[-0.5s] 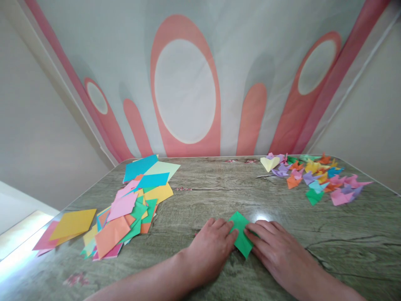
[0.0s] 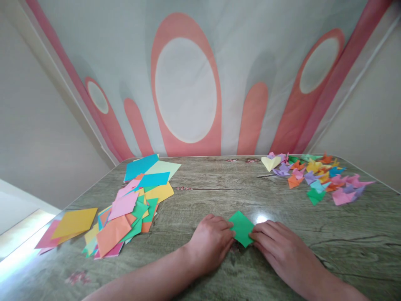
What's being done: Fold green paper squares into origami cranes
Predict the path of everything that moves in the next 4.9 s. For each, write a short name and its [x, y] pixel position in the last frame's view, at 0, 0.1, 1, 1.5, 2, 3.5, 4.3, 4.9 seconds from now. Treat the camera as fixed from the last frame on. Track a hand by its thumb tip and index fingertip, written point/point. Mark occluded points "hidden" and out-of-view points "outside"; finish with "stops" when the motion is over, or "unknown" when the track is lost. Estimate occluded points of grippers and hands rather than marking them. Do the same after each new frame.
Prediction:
green paper square: [242, 229] [242, 230] [244, 235] [244, 239] [244, 238] [244, 241] [244, 241] [245, 244]
left hand: [235, 242]/[235, 242] [235, 242]/[235, 243] [234, 241]/[229, 245] [235, 254]/[228, 251] [234, 248]/[230, 252] [234, 242]/[227, 247] [233, 244]/[230, 242] [235, 253]/[251, 242]
right hand: [257, 242]/[251, 244] [258, 242]/[253, 247] [263, 240]/[265, 251] [263, 246]/[267, 253] [258, 246]/[263, 254] [259, 240]/[267, 252] [259, 239]/[266, 251] [259, 244]/[251, 251]

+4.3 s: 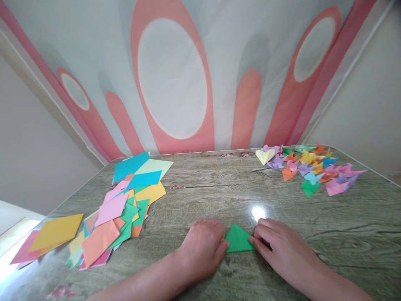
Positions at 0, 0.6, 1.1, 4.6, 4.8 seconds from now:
left hand: [227, 244]/[224, 242] [229, 254]/[245, 242] [229, 254]/[244, 243] [217, 259]/[218, 264] [218, 259]/[218, 264]
right hand: [254, 236]/[261, 248] [254, 244]/[246, 251] [247, 256]/[247, 261] [265, 246]/[270, 263] [265, 247]/[271, 263]

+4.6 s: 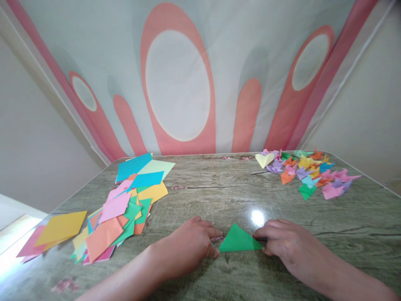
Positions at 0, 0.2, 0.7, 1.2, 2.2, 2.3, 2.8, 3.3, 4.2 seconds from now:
green paper square: [238, 240] [238, 240] [238, 240] [239, 239] [237, 231] [237, 230] [238, 230] [235, 226] [239, 233]
left hand: [217, 256]/[218, 260] [218, 256]/[218, 261] [217, 257]/[217, 262] [218, 249]/[222, 255] [224, 235]/[231, 235] [227, 238]/[235, 235] [223, 240]/[233, 234] [232, 244]/[235, 233] [229, 247]/[225, 241]
right hand: [263, 245]/[268, 261] [264, 246]/[269, 262] [263, 245]/[269, 261] [267, 233]/[262, 249] [247, 246]/[237, 245] [245, 252]/[233, 246] [260, 241]/[242, 228] [249, 238]/[237, 232] [251, 244]/[250, 243]

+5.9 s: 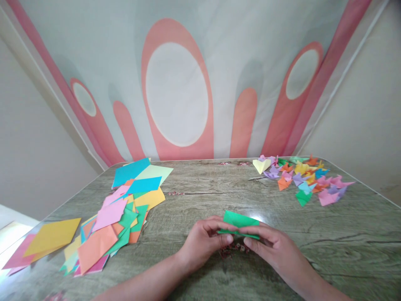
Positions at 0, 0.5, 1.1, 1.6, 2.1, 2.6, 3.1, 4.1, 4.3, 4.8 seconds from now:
green paper square: [241, 223] [238, 229] [238, 233] [238, 235] [239, 236] [238, 237] [236, 246] stops
left hand: [235, 240]/[238, 231] [233, 233]/[236, 244] [233, 232]/[236, 241] [232, 231]/[219, 234] [232, 233]/[220, 232] [231, 233]/[231, 228] [226, 238]/[233, 241] [227, 259]/[235, 259] stops
right hand: [245, 240]/[238, 237] [248, 236]/[248, 251] [246, 235]/[246, 247] [246, 235]/[253, 248] [246, 233]/[254, 245] [247, 232]/[240, 224] [244, 237]/[243, 244] [244, 260]/[236, 263] [247, 261]/[236, 262] [249, 265]/[241, 271]

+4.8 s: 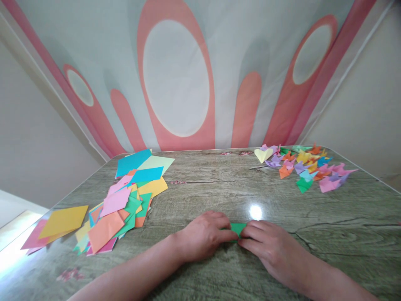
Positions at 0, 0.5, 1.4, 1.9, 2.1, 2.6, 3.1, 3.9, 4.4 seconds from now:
green paper square: [237, 231] [235, 232] [237, 233] [236, 232] [237, 227] [240, 230] [239, 231] [235, 218] [239, 212]
left hand: [228, 240]/[237, 240] [230, 249]/[231, 248] unknown
right hand: [248, 245]/[240, 251] [249, 245]/[249, 255] [258, 241]/[264, 255] [258, 236]/[259, 251] [260, 222]/[248, 225] [251, 231]/[239, 219] [249, 228]/[243, 231] [252, 222]/[241, 212] [253, 223]/[242, 216]

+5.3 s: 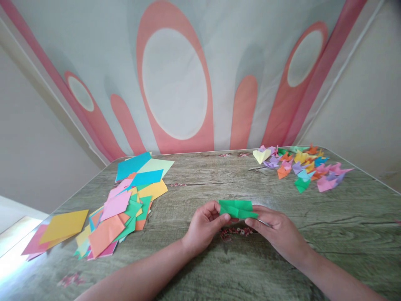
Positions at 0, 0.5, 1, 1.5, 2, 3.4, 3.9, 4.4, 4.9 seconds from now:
left hand: [232, 217]/[223, 219] [234, 218]/[222, 221] [233, 219]/[220, 224] [234, 220]/[219, 224] [235, 221]/[219, 225] [235, 220]/[225, 203] [229, 216]/[227, 222] [220, 205]/[222, 205] [221, 209]/[233, 212]
right hand: [246, 222]/[237, 220] [247, 215]/[250, 228] [246, 217]/[255, 230] [246, 217]/[256, 228] [245, 217]/[256, 228] [246, 216]/[245, 206] [248, 211]/[246, 213] [241, 202]/[241, 207] [242, 206]/[239, 214]

